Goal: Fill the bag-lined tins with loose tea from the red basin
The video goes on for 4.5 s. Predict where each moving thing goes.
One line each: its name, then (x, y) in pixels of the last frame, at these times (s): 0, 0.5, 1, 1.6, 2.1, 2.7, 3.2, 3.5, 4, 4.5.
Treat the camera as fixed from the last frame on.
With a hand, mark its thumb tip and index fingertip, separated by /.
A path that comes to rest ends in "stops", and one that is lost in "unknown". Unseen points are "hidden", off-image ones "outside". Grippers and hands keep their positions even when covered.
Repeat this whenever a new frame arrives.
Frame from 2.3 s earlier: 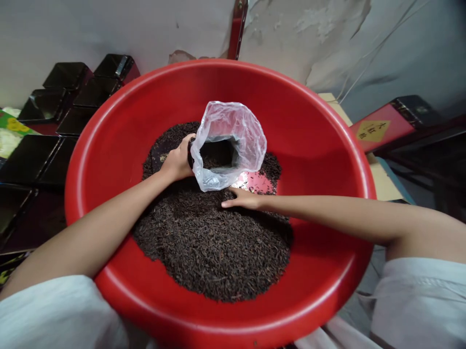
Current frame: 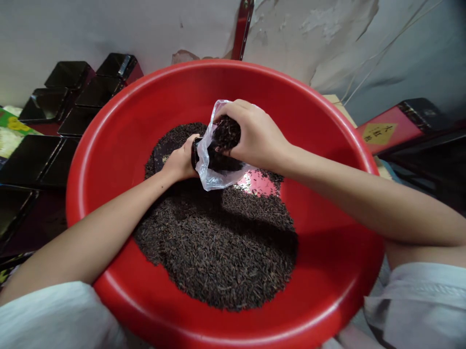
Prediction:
red and black tea tin: (209, 160) (217, 161) (217, 160) (216, 162) (217, 161) (215, 159) (216, 161) (218, 161) (215, 151) (221, 166)
clear plastic liner bag: (216, 148) (234, 143) (234, 141) (233, 143) (234, 142) (219, 144) (221, 144) (235, 142) (221, 112) (238, 153)
left hand: (204, 169)/(199, 136) (200, 170)/(199, 136) (201, 169)/(200, 136) (200, 169)/(199, 136) (202, 169)/(201, 139) (202, 167)/(199, 136) (203, 168)/(198, 135) (202, 169)/(199, 135) (210, 165)/(189, 134) (203, 173)/(204, 142)
right hand: (224, 145)/(213, 127) (220, 258)/(217, 228) unknown

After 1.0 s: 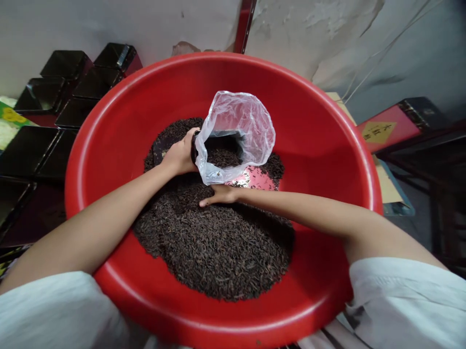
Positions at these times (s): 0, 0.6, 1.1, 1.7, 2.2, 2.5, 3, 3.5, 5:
red and black tea tin: (216, 156) (216, 158) (217, 157) (214, 155) (216, 157) (218, 157) (215, 146) (221, 162) (221, 160)
clear plastic liner bag: (234, 137) (233, 139) (234, 138) (219, 139) (221, 140) (235, 138) (221, 107) (238, 149) (238, 145)
left hand: (200, 165)/(200, 131) (200, 164)/(199, 131) (201, 164)/(201, 134) (202, 162)/(199, 132) (203, 163)/(198, 131) (201, 165)/(199, 130) (210, 161)/(189, 129) (202, 168)/(204, 137) (202, 167)/(204, 136)

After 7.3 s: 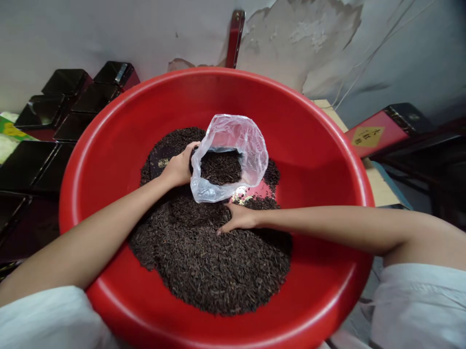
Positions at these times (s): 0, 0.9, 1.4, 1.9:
right hand: (218, 235)/(214, 216) (218, 248)/(211, 232) (223, 251)/(215, 230) (217, 163)/(216, 135)

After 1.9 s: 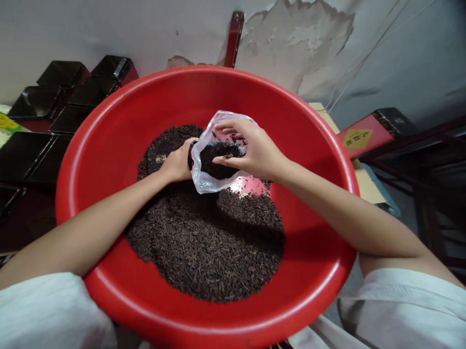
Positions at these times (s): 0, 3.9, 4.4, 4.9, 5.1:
red and black tea tin: (215, 164) (223, 174) (225, 177) (221, 171) (220, 174)
clear plastic liner bag: (218, 152) (225, 141) (227, 148) (228, 142) (228, 150)
left hand: (201, 171)/(197, 140) (212, 169)/(212, 146) (216, 169)/(214, 159) (211, 164)/(213, 150) (215, 170)/(216, 142)
right hand: (215, 158)/(214, 130) (230, 163)/(225, 154) (225, 176)/(222, 148) unknown

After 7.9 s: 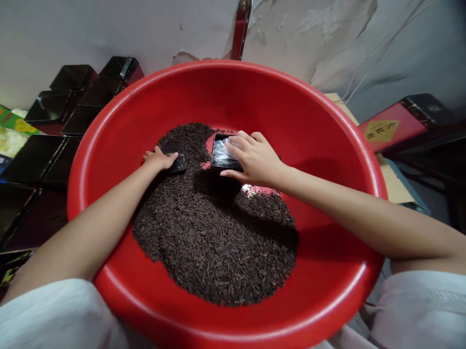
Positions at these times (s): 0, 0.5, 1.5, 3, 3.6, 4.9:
red and black tea tin: (227, 160) (235, 164) (231, 180) (249, 198) (248, 190) (410, 57)
clear plastic liner bag: (224, 152) (235, 149) hidden hidden hidden hidden
black tin lid with gold emblem: (171, 156) (172, 156) (234, 164) (227, 187) (233, 164) hidden
right hand: (217, 176)/(221, 148) (245, 138)/(243, 125) (239, 179)/(226, 121) (225, 185)/(221, 168) (227, 158)/(230, 154) unknown

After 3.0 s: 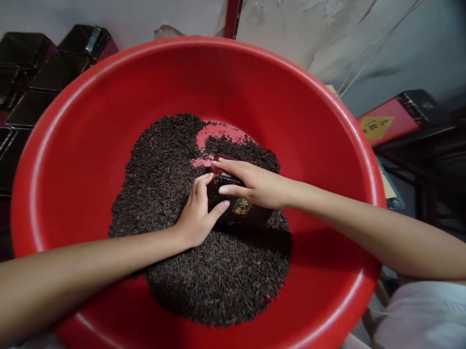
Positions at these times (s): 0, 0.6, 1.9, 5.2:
red and black tea tin: (242, 202) (242, 192) outside (412, 126)
black tin lid with gold emblem: (218, 192) (225, 166) hidden outside
left hand: (228, 199)/(215, 176) (222, 169)/(214, 155) (209, 184)/(207, 177) (398, 143)/(421, 111)
right hand: (216, 190)/(211, 169) (219, 158)/(221, 153) unknown

